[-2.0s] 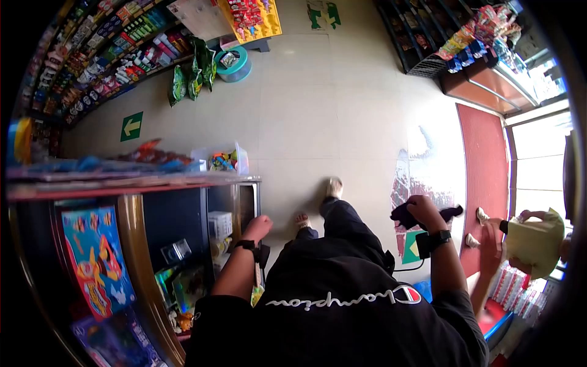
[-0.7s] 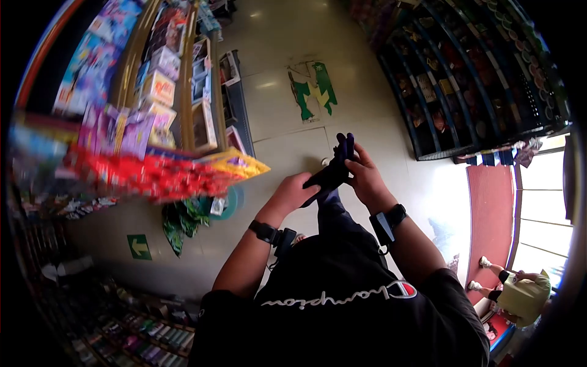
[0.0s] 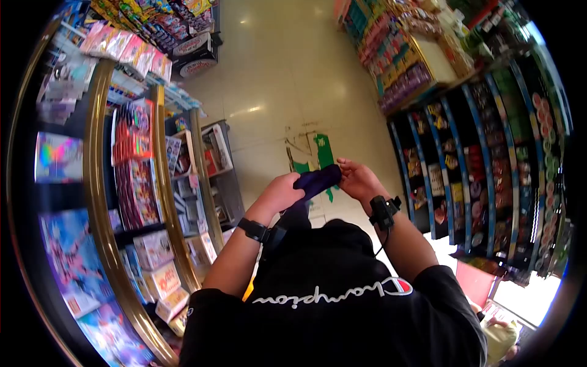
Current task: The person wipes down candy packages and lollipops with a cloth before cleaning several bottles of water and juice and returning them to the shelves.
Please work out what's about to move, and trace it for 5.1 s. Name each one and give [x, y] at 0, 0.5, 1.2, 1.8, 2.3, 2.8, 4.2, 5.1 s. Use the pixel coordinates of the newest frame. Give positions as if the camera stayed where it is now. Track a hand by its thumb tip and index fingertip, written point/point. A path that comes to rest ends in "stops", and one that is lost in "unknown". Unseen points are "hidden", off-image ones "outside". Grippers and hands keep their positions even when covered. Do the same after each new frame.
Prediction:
purple cloth: [317, 181] [297, 47] outside outside outside outside outside outside
left hand: [302, 188]/[301, 179] [288, 41]/[294, 42] outside outside outside outside outside outside
right hand: [344, 158]/[339, 155] [316, 41]/[314, 42] outside outside outside outside outside outside

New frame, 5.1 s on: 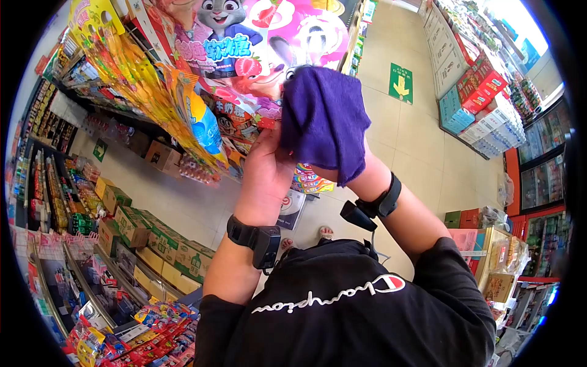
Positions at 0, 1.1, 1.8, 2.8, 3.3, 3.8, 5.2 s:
purple cloth: [324, 121] [288, 132] [327, 184] [351, 156] [331, 145] [329, 157] [328, 52]
pink cartoon candy bag: [229, 26] [229, 26] [293, 111] [295, 195] [260, 156] [256, 142] [243, 20]
pink cartoon candy bag: [298, 55] [292, 61] [261, 42] stops
left hand: [269, 121]/[282, 113] [284, 140]/[286, 119] [295, 176]/[288, 149] [242, 217]/[259, 198] [246, 192]/[259, 154] [228, 206]/[247, 151] outside
right hand: [300, 135]/[289, 94] [269, 146]/[256, 117] [289, 172]/[275, 154] [357, 150]/[323, 146] [320, 201]/[294, 173] [297, 199]/[273, 160] [273, 34]/[278, 23]

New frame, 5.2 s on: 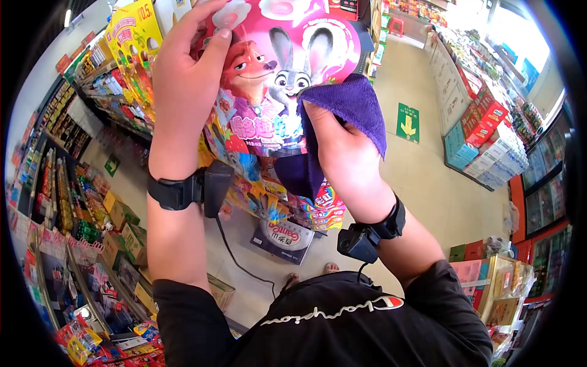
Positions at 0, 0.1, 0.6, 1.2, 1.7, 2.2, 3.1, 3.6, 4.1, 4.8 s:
purple cloth: [347, 115] [347, 116] [343, 119] [349, 157] [365, 200] [352, 204] [338, 231] [341, 220] [330, 235] [345, 237]
pink cartoon candy bag: [280, 78] [280, 80] [282, 80] [289, 95] [283, 98] [283, 98] [283, 98] [283, 98] hidden hidden
Skittles candy strip with red header: [323, 209] [323, 209] [323, 209] [323, 209] [324, 192] [322, 193] [319, 199] [320, 195] [322, 202] [310, 210]
left hand: [224, 21]/outside [238, 12]/outside [258, 10]/outside [254, 47]/[253, 15] [302, 207]/[298, 197] [310, 203]/[306, 192] [307, 219]/[316, 203] [321, 208]/[322, 197] [316, 217]/[317, 209] [323, 233]/[322, 226]
right hand: [307, 99]/[311, 89] [306, 100]/[310, 91] [306, 107]/[308, 101] [334, 159]/[333, 148] [342, 219]/[346, 193] [332, 219]/[339, 193] [327, 237]/[333, 216] [324, 224]/[336, 205] [317, 235]/[321, 220] [335, 238]/[339, 226]

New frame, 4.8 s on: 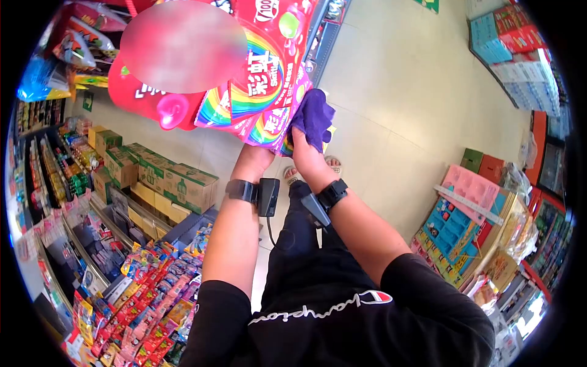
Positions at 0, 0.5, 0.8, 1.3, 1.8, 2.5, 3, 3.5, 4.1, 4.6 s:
purple cloth: [313, 119] [344, 134] [457, 200] [454, 209] [477, 223] [453, 196] [403, 175] [348, 162] [379, 162] [351, 149]
Skittles candy strip with red header: [248, 78] [261, 110] [248, 111] [238, 79] [239, 86] [245, 86] [250, 91] [253, 98] [257, 101] [252, 82]
left hand: [273, 114]/[276, 101] [301, 145]/[294, 121] [300, 151]/[294, 128] [299, 144]/[299, 123] [299, 141]/[300, 126] [300, 140]/[300, 126] [304, 142]/[309, 132] [329, 156]/[332, 143] [312, 140]/[330, 143] [306, 141]/[331, 136]
right hand: [292, 122]/[302, 101] [382, 132]/[349, 113] [472, 201]/[459, 169] [433, 191]/[431, 167] [491, 182]/[479, 181] [436, 186]/[446, 162] [397, 158]/[396, 139] [338, 142]/[359, 126] [358, 152]/[369, 138] [336, 132]/[339, 103]

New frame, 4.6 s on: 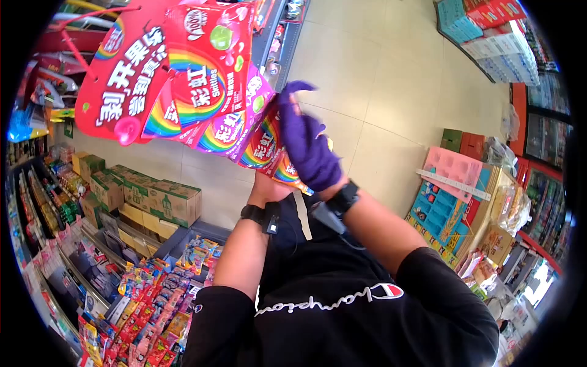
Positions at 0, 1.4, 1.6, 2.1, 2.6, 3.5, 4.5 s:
purple cloth: [307, 145] [328, 186] [315, 191] [87, 208] hidden hidden [20, 169]
Skittles candy strip with red header: [202, 96] [236, 69] [237, 64] [146, 84] stops
left hand: [268, 143]/[293, 135] [245, 141]/[258, 133] [218, 144]/[240, 138] [89, 140]/[100, 138] [32, 108]/[34, 90] [23, 153]/[34, 126] [28, 159]/[34, 148]
right hand: [291, 131]/[288, 103] [308, 192]/[300, 175] [295, 188]/[285, 179] [89, 207]/[75, 191] unknown

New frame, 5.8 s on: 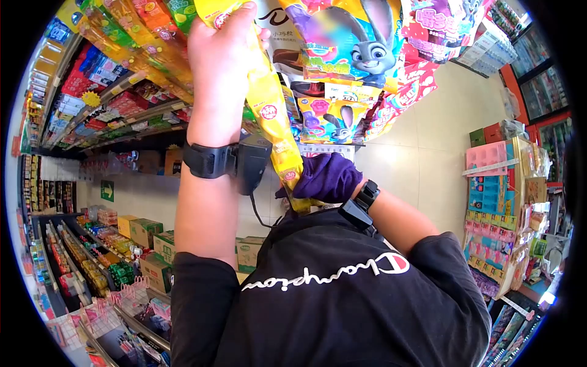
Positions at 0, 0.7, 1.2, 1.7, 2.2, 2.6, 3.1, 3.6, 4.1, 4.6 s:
purple cloth: [327, 178] [353, 193] [366, 183] [343, 171] [200, 141] [132, 110] [100, 92] [113, 95] [138, 105] [166, 121]
yellow lollipop strip: [266, 106] [271, 98] [236, 24] [234, 7] stops
orange lollipop strip: [126, 63] [126, 63] [126, 63] [126, 63] [127, 55] [116, 75] [99, 91] [102, 85] [113, 85] [120, 76]
left hand: [253, 3]/[248, 3] outside/[253, 0] [266, 24]/[246, 14] [164, 88]/[155, 84] [129, 83]/[141, 59] [118, 110]/[133, 89] [123, 116]/[131, 95] [118, 112]/[133, 87] [108, 139]/[117, 127] [111, 66]/[119, 58]
right hand: [290, 180]/[287, 175] [329, 195]/[330, 189] [352, 192]/[342, 178] [330, 165]/[322, 146] [199, 141]/[192, 123] [134, 109]/[115, 92] [93, 84]/[82, 71] [106, 97]/[91, 82] [129, 104]/[118, 95] [152, 118]/[147, 112]

